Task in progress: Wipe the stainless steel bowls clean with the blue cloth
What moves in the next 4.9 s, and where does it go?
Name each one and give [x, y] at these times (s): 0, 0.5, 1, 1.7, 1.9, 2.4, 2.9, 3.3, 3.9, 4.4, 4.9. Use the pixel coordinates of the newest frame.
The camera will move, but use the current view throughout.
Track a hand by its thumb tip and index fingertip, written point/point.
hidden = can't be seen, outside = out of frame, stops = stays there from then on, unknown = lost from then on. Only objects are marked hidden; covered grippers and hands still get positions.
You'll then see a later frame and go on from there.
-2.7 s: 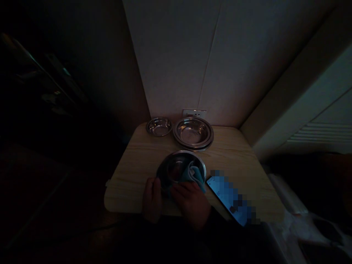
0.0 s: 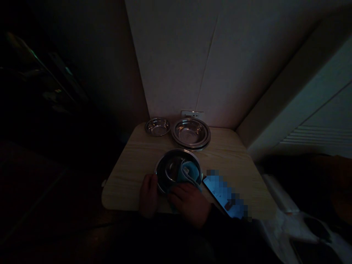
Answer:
medium stainless steel bowl: [178, 172] [176, 172] [174, 170] [176, 173] [175, 169] [175, 170] [172, 169] [169, 167] [173, 168] [173, 169] [174, 166]
blue cloth: [186, 177] [187, 178] [185, 178] [185, 177] [182, 169] [183, 170] [180, 175] [176, 173] [185, 175] stops
right hand: [170, 200]/[167, 198] [174, 201]/[170, 200] [171, 200]/[165, 197] [172, 196]/[166, 190] [165, 177]/[161, 172] [166, 178]/[165, 179] [161, 185]/[156, 181] [154, 186]/[150, 175] [166, 197]/[161, 190] [165, 198]/[160, 192] [167, 195]/[161, 189]

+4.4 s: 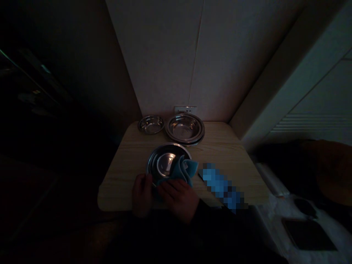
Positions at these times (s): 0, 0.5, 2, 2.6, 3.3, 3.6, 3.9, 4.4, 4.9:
medium stainless steel bowl: [169, 166] [169, 162] [174, 168] [174, 169] [174, 169] [174, 170] [174, 171] [169, 171] [175, 177]
blue cloth: [181, 172] [183, 170] [189, 163] [188, 163] [184, 165] [195, 166] [186, 167] [179, 191] [203, 172]
left hand: [151, 173]/[151, 178] [152, 175]/[152, 177] [156, 176]/[157, 169] [155, 176]/[157, 168] [154, 175]/[156, 168] [156, 175]/[157, 167] [155, 176]/[157, 170] [153, 182]/[153, 176] [159, 189]/[160, 179]
right hand: [162, 194]/[157, 189] [164, 191]/[158, 186] [163, 166]/[160, 162] [164, 167]/[162, 165] [163, 176]/[162, 176] [168, 162]/[167, 160] [164, 180]/[162, 181] [184, 191]/[176, 184] [181, 173]/[178, 171]

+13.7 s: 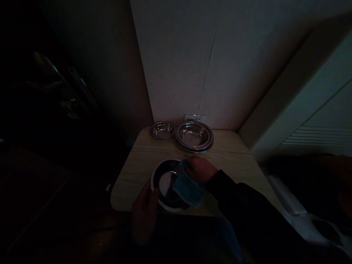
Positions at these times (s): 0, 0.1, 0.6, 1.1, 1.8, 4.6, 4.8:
medium stainless steel bowl: [172, 186] [172, 185] [173, 177] [174, 175] [175, 175] [167, 178] [167, 179]
blue cloth: [188, 188] [192, 192] [173, 222] [174, 225] [171, 217] [188, 229] [193, 220]
left hand: [158, 186]/[155, 176] [158, 186]/[156, 176] [159, 186]/[156, 177] [160, 189]/[158, 179] [158, 191]/[155, 184] [153, 189]/[145, 181] [160, 200]/[158, 188]
right hand: [186, 167]/[185, 166] [190, 172]/[188, 170] [172, 200]/[167, 194] [173, 202]/[167, 192] [165, 195]/[158, 185] [191, 212]/[178, 203] [204, 198]/[198, 189]

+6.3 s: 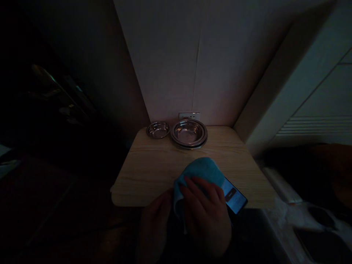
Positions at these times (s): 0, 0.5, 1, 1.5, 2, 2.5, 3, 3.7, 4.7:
medium stainless steel bowl: [175, 187] [182, 190] [189, 194] hidden hidden hidden [184, 198] hidden [178, 190]
blue cloth: [196, 180] [193, 180] [208, 193] [193, 183] [200, 182] [195, 184] [198, 198] [199, 177] [198, 185]
left hand: [171, 194]/[176, 192] [171, 194]/[176, 194] [170, 195]/[177, 195] [173, 195]/[178, 196] [175, 198]/[183, 196] [171, 198]/[176, 199] [165, 197]/[171, 200] [169, 197]/[174, 202] [153, 197]/[162, 196]
right hand: [186, 200]/[179, 190] [187, 203]/[179, 196] [216, 185]/[208, 177] [193, 201]/[184, 194] [196, 205]/[188, 196] [187, 202]/[181, 192] [200, 187]/[194, 177] [184, 205]/[176, 195] [201, 168]/[190, 166]

